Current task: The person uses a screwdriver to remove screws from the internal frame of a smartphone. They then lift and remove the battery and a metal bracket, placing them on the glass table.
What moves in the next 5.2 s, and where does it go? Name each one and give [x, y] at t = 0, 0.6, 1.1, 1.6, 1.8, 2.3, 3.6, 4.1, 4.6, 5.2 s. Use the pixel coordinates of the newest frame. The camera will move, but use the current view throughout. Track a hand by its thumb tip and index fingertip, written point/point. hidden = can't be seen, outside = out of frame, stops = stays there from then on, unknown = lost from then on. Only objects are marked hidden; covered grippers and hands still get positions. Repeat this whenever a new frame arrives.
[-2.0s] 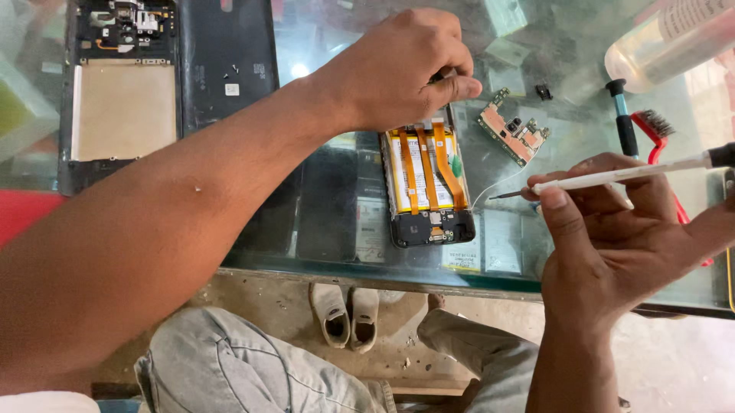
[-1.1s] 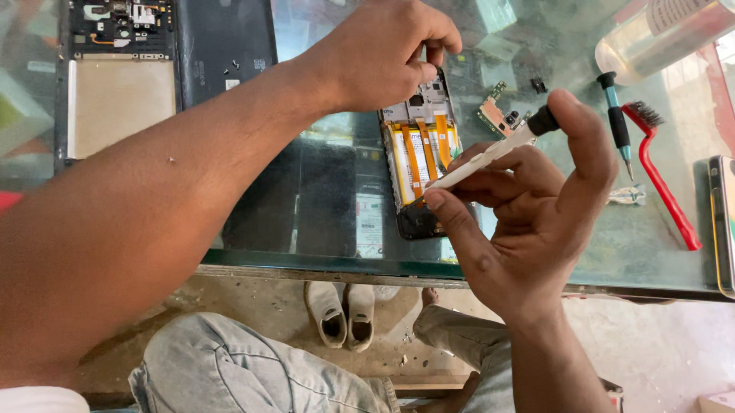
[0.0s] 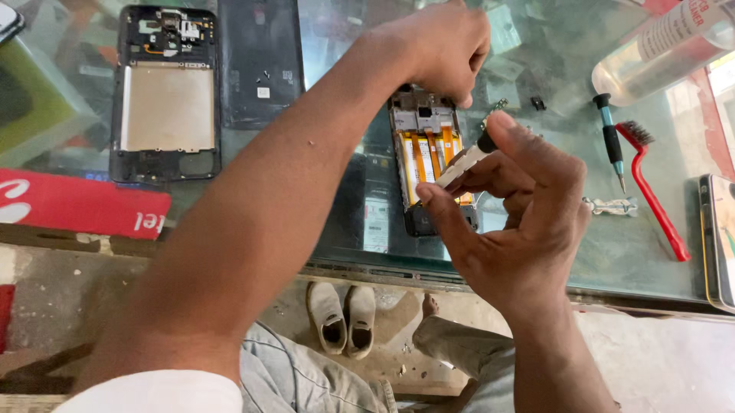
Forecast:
white precision screwdriver: [457, 169] [473, 162] [453, 175] [457, 170] [465, 164] [455, 173] [426, 194] hidden hidden hidden
opened smartphone with battery and orange cables: [428, 151] [424, 151] [430, 150] [429, 148] [425, 153] [430, 148] [417, 151] [402, 128] [402, 129] [407, 134]
left hand: [462, 103]/[462, 83] [444, 113]/[456, 87] [437, 119]/[454, 88] [435, 119]/[454, 88] [434, 118]/[454, 88] [435, 120]/[454, 89] [428, 108]/[451, 86] [435, 114]/[457, 85] stops
right hand: [426, 182]/[508, 127] [434, 190]/[534, 121] [416, 208]/[506, 129] [425, 199]/[504, 126] [427, 186]/[524, 132] [429, 198]/[501, 120] [456, 181]/[495, 183] [478, 172]/[508, 183] [467, 172]/[482, 179] [489, 171]/[501, 185]

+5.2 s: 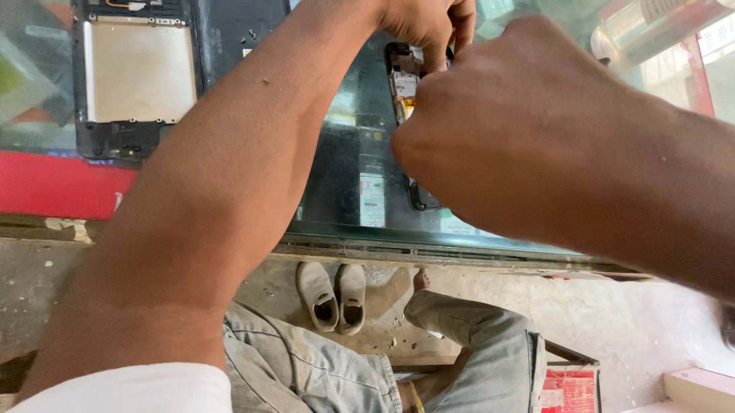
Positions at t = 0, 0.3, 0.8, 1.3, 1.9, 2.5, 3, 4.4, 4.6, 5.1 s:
white precision screwdriver: hidden hidden [440, 174] [475, 168] [584, 157] stops
teal and black screwdriver: [612, 110] [612, 110] [612, 110] [612, 110] [612, 110] [652, 84] [523, 107] [458, 134] [454, 141] [459, 146]
opened smartphone with battery and orange cables: [403, 107] [412, 124] [418, 124] [420, 123] [408, 134] stops
left hand: [432, 86]/[453, 57] [435, 83]/[450, 58] [435, 81]/[450, 56] [434, 84]/[452, 58] [425, 97]/[443, 69] stops
right hand: [490, 144]/[502, 158] [495, 145]/[506, 155] [472, 154]/[483, 151] [496, 189]/[535, 172] [600, 137]/[609, 137] [650, 102]/[695, 51] [516, 135]/[628, 52] [437, 149]/[522, 71] [437, 156]/[522, 80] [438, 155]/[521, 73]

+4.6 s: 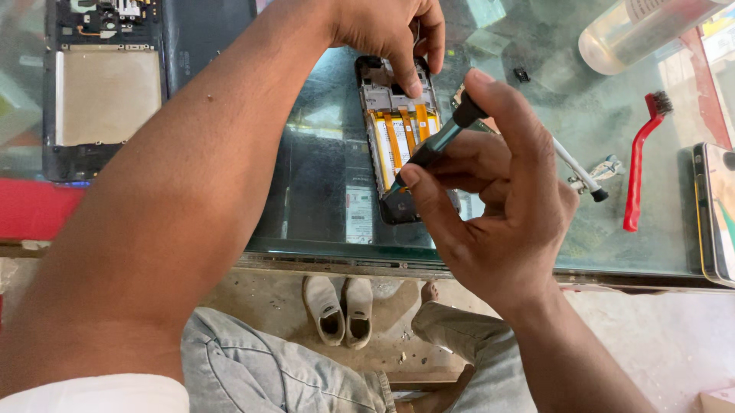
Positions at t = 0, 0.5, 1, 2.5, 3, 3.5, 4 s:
teal and black screwdriver: [430, 149] [435, 154] [416, 161] [426, 160] [418, 165] [422, 159] [440, 148]
right hand: [416, 164]/[492, 86] [416, 163]/[489, 79] [410, 170]/[466, 100] [412, 200]/[484, 107] [414, 183]/[459, 111] [418, 184]/[480, 103] [420, 159]/[451, 120]

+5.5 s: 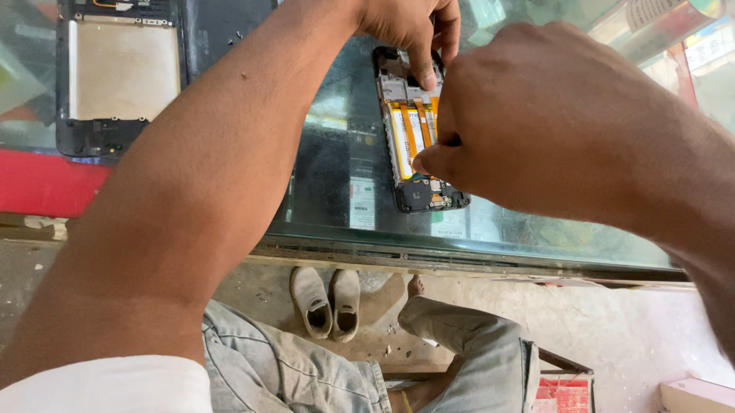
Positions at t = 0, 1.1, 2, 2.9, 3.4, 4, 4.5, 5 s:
teal and black screwdriver: [418, 176] [420, 177] [416, 177] hidden hidden hidden [434, 180] [454, 175]
opened smartphone with battery and orange cables: [417, 127] [418, 129] [415, 128] [396, 78] [402, 119] [402, 129] [415, 132] [426, 150]
right hand: [437, 165]/[503, 163] [443, 161]/[514, 167] [448, 165]/[515, 168] [456, 163]/[472, 170] [502, 168]/[507, 178] [513, 170]/[513, 173] [467, 181]/[503, 171] [462, 176]/[416, 129]

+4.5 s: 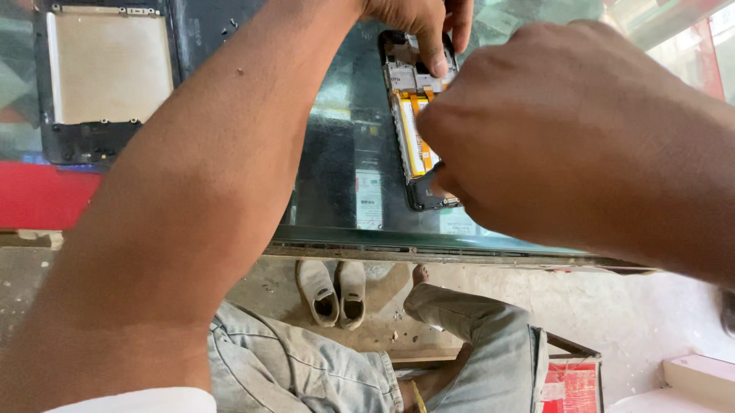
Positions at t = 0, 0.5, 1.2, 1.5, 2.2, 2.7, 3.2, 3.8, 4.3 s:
white precision screwdriver: hidden hidden hidden [581, 129] [581, 129] [581, 129] [581, 129] [581, 129] [596, 136]
teal and black screwdriver: [436, 170] [462, 166] [482, 151] [609, 134] [636, 137] [674, 154] [662, 131] [680, 133] [680, 133]
opened smartphone with battery and orange cables: [415, 119] [426, 138] [418, 118] [423, 122] [417, 128] stops
red cleaning brush: [679, 93] [679, 93] [679, 93] [679, 93] [679, 93] [679, 93] [706, 121] [688, 140] [688, 140]
worn white toothbrush: hidden hidden hidden [575, 174] [575, 174] [575, 174] [600, 172] [656, 166] [656, 166]
left hand: [441, 76]/[455, 50] [439, 78]/[454, 51] [435, 76]/[451, 50] [433, 79]/[450, 51] [435, 83]/[448, 53] [431, 82]/[446, 56] stops
right hand: [471, 171]/[509, 159] [466, 165]/[417, 116] [461, 169]/[464, 131] [561, 152]/[563, 124] [618, 149]/[633, 139] [644, 171]/[657, 166] [628, 145]/[640, 140] [602, 177]/[618, 167] [608, 188]/[632, 188]

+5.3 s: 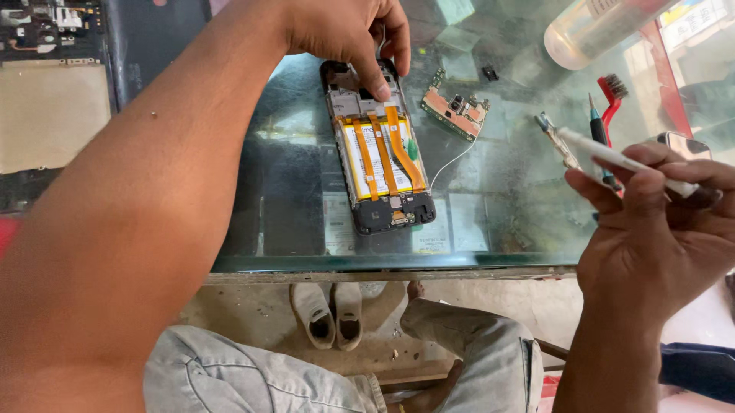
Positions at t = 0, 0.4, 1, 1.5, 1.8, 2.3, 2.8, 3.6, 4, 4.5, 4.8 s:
white precision screwdriver: [626, 163] [491, 161] [421, 157] [403, 150] [388, 162] [391, 170] [412, 143] [444, 217] [406, 248] [427, 264] [431, 267]
opened smartphone with battery and orange cables: [376, 146] [376, 145] [379, 143] [374, 141] [364, 136] [375, 141] [380, 141] [381, 139] [376, 138] [392, 136] [397, 126]
left hand: [380, 104]/[394, 76] [380, 103]/[395, 75] [383, 101]/[395, 74] [382, 103]/[395, 76] [383, 103]/[396, 74] [383, 103]/[398, 73] [385, 101]/[398, 71] [388, 95]/[398, 65] [377, 46]/[366, 38] [396, 33]/[374, 36] [412, 144]/[379, 86]
right hand: [634, 172]/[660, 167] [503, 158]/[577, 120] [426, 140]/[491, 105] [359, 170]/[453, 99] [372, 181]/[430, 111] [377, 190]/[444, 115] [377, 169]/[465, 89] [415, 223]/[436, 222] [396, 249]/[416, 254] [416, 262]/[433, 260] [424, 270]/[438, 267]

